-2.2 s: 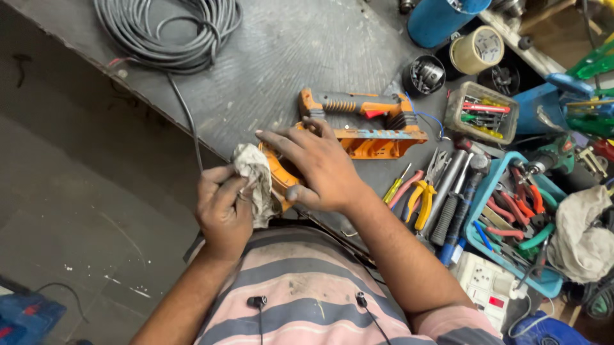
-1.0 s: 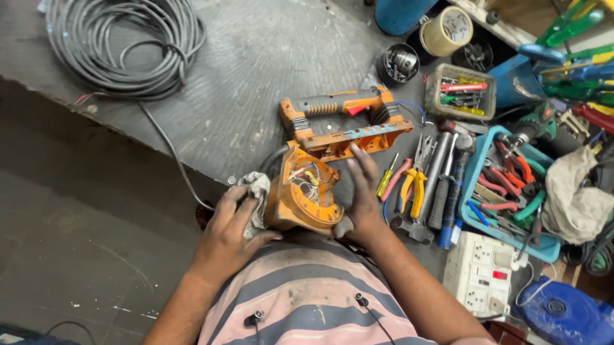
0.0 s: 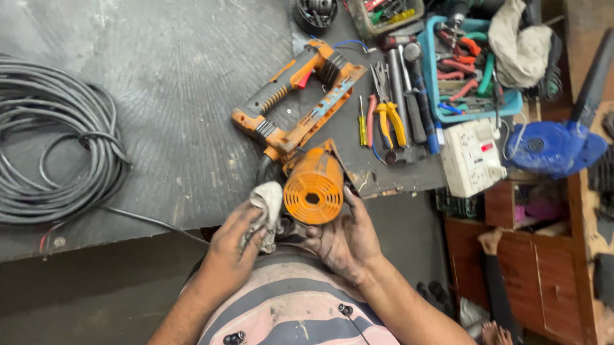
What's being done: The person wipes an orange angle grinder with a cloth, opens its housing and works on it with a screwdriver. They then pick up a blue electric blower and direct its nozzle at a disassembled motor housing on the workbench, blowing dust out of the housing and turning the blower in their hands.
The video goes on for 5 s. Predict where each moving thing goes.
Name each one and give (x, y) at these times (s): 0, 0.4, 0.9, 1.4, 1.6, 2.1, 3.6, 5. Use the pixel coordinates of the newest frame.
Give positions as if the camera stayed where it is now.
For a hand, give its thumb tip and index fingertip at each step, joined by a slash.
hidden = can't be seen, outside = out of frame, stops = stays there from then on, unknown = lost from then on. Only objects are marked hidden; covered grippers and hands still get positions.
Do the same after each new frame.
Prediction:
dirty white cloth: (267, 209) (266, 224) (270, 229) (219, 214) (219, 224) (241, 223) (299, 235) (254, 231)
orange vented motor housing: (314, 187) (334, 170) (328, 188) (278, 180) (280, 186) (267, 197) (283, 204) (293, 187)
left hand: (264, 235)/(260, 212) (256, 242)/(254, 213) (267, 233)/(261, 209) (202, 220)/(191, 202) (243, 246)/(223, 233) (244, 226)/(219, 221) (293, 240)/(285, 229) (281, 262)/(284, 252)
right hand: (349, 188)/(308, 197) (387, 224)/(397, 193) (348, 218)/(316, 158) (282, 210)/(280, 140) (291, 183)/(279, 150) (248, 179)/(241, 169) (271, 182)/(260, 173) (309, 199)/(291, 146)

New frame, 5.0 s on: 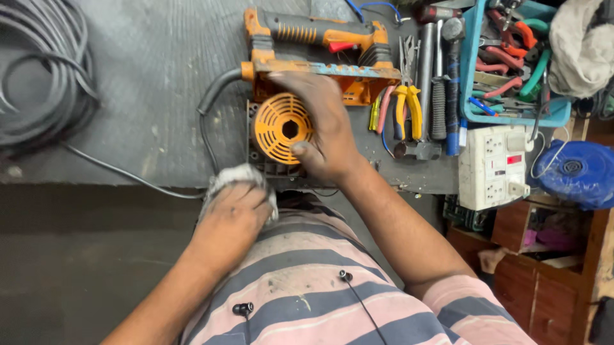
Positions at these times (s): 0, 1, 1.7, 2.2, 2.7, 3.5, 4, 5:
dirty white cloth: (240, 182) (193, 236) (170, 152) (163, 152) (125, 70) stops
orange vented motor housing: (284, 130) (266, 130) (276, 123) (261, 112) (253, 91) (275, 90) (279, 94) (289, 123)
orange and grey tool handle: (320, 56) (320, 56) (320, 56) (320, 56) (313, 37) (321, 48) (323, 50) (321, 43)
left hand: (261, 220)/(267, 209) (186, 200)/(202, 220) (237, 118)/(252, 93) (186, 150)/(185, 133) (194, 112)/(190, 71) (233, 161)/(252, 134) (237, 168)/(252, 142) (221, 190)/(224, 158)
right hand: (297, 143)/(290, 81) (130, 243)/(145, 163) (268, 125)/(288, 76) (279, 115)/(280, 76) (294, 116)/(296, 99) (293, 151)/(297, 123) (294, 159)/(296, 130) (294, 192)/(299, 147)

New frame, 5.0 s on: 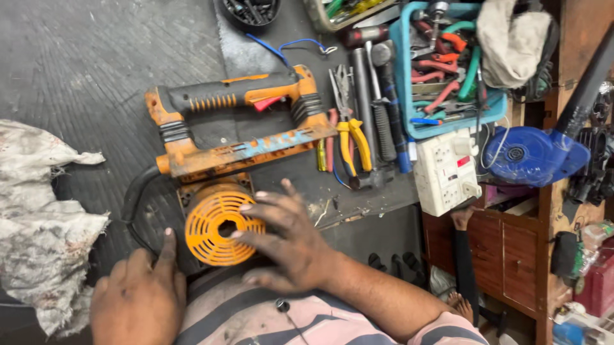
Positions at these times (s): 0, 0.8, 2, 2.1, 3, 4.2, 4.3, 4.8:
orange vented motor housing: (223, 222) (224, 215) (224, 215) (222, 215) (230, 215) (234, 213) stops
small yellow screwdriver: hidden (339, 188) (148, 247) (144, 239) (176, 191) (184, 190) (166, 173) (168, 196)
left hand: (177, 273)/(171, 237) (212, 285)/(209, 268) (163, 244)/(144, 219) (165, 235)/(147, 221) (169, 204)/(171, 179) (177, 196)/(176, 174) (170, 190)/(162, 168) (167, 207)/(168, 183)
right hand: (248, 280)/(241, 235) (344, 203)/(353, 195) (273, 220)/(266, 184) (241, 249)/(240, 201) (209, 243)/(208, 167) (215, 236)/(208, 167) stops

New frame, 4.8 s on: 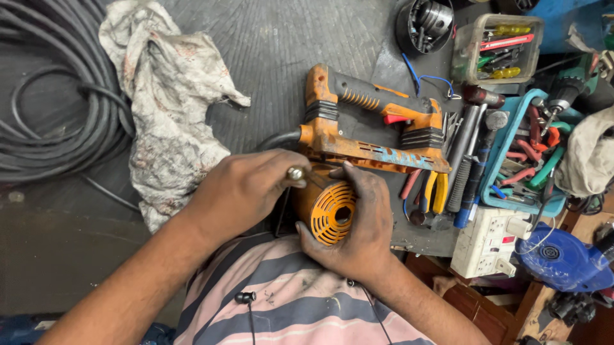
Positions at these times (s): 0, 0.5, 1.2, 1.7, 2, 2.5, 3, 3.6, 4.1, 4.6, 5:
orange vented motor housing: (326, 207) (325, 205) (325, 202) (324, 202) (324, 202) (324, 202) (331, 210) (334, 202) (314, 202) (218, 217) (310, 193)
orange and grey tool handle: (374, 124) (374, 124) (374, 124) (374, 124) (374, 124) (374, 124) (374, 124) (371, 122) (361, 132) (294, 178) (341, 243)
small yellow screwdriver: (296, 174) (285, 171) (300, 178) (267, 168) (259, 170) (297, 215) (343, 244) (335, 254) (274, 235) (128, 293) (65, 48)
left hand: (282, 182)/(299, 163) (287, 184)/(290, 162) (283, 179)/(302, 165) (255, 186)/(265, 156) (260, 173)/(254, 152) (334, 269)/(308, 203) (352, 278)/(364, 251) (332, 258)/(350, 246) (308, 243)/(288, 210) (207, 285)/(128, 243) (112, 139)/(55, 42)
right hand: (306, 222)/(347, 165) (305, 220)/(347, 162) (305, 218)/(347, 159) (303, 218)/(348, 157) (312, 233)/(347, 162) (336, 236)/(354, 177) (323, 231)/(349, 187) (387, 180)/(415, 157) (390, 154)/(396, 136) (304, 178)/(313, 158) (353, 215)/(356, 205)

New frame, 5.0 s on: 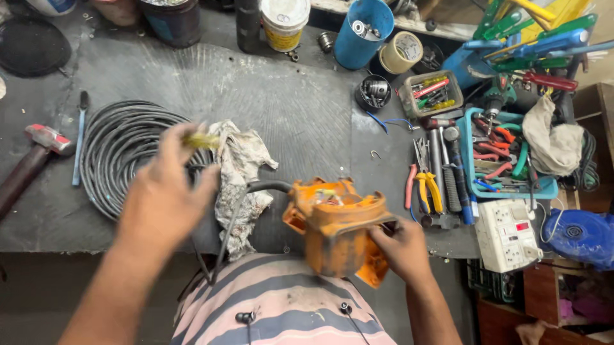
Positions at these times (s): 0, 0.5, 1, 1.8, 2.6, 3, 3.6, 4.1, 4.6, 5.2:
dirty white cloth: (240, 177) (240, 177) (240, 177) (240, 177) (331, 200) (213, 250) (284, 200) (282, 193) (280, 184) (380, 276)
orange vented motor housing: (336, 225) (415, 214) (458, 217) (475, 172) stops
orange and grey tool handle: (372, 261) (397, 264) (417, 271) (437, 239) (445, 229) stops
coiled grey power cable: (134, 158) (141, 165) (241, 161) (410, 155) (408, 166) stops
small yellow screwdriver: (201, 142) (173, 202) (262, 200) (422, 196) (329, 222) (212, 209) (269, 229) (242, 192) (250, 194) (250, 194)
left hand: (218, 180)/(195, 142) (182, 213)/(167, 189) unknown
right hand: (370, 227)/(371, 221) (428, 243)/(426, 238) (451, 247)/(444, 245) (484, 210)/(479, 212) (455, 265)/(464, 263) (343, 298)/(347, 283) (291, 261)/(307, 226) (263, 221)/(273, 185) (326, 189)/(288, 175) (399, 299)/(497, 299)

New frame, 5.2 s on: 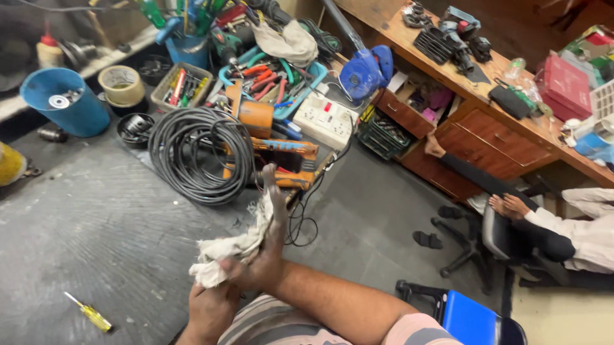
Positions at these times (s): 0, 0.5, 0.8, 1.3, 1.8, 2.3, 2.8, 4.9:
dirty white cloth: (235, 247) (192, 296) (218, 296) (151, 268) (187, 235) hidden hidden hidden
left hand: (233, 266)/(238, 250) (206, 304)/(212, 287) (228, 301)/(207, 272) (160, 264)/(132, 258) (237, 229)/(221, 220) (358, 161)/(350, 156) (396, 161)/(378, 160) (427, 106)/(422, 108)
right hand: (222, 255)/(273, 184) (245, 249)/(258, 195) (240, 240)/(192, 274) (228, 328)/(181, 301) (291, 247)/(271, 237) (358, 181)/(334, 180) (429, 110)/(408, 123) outside

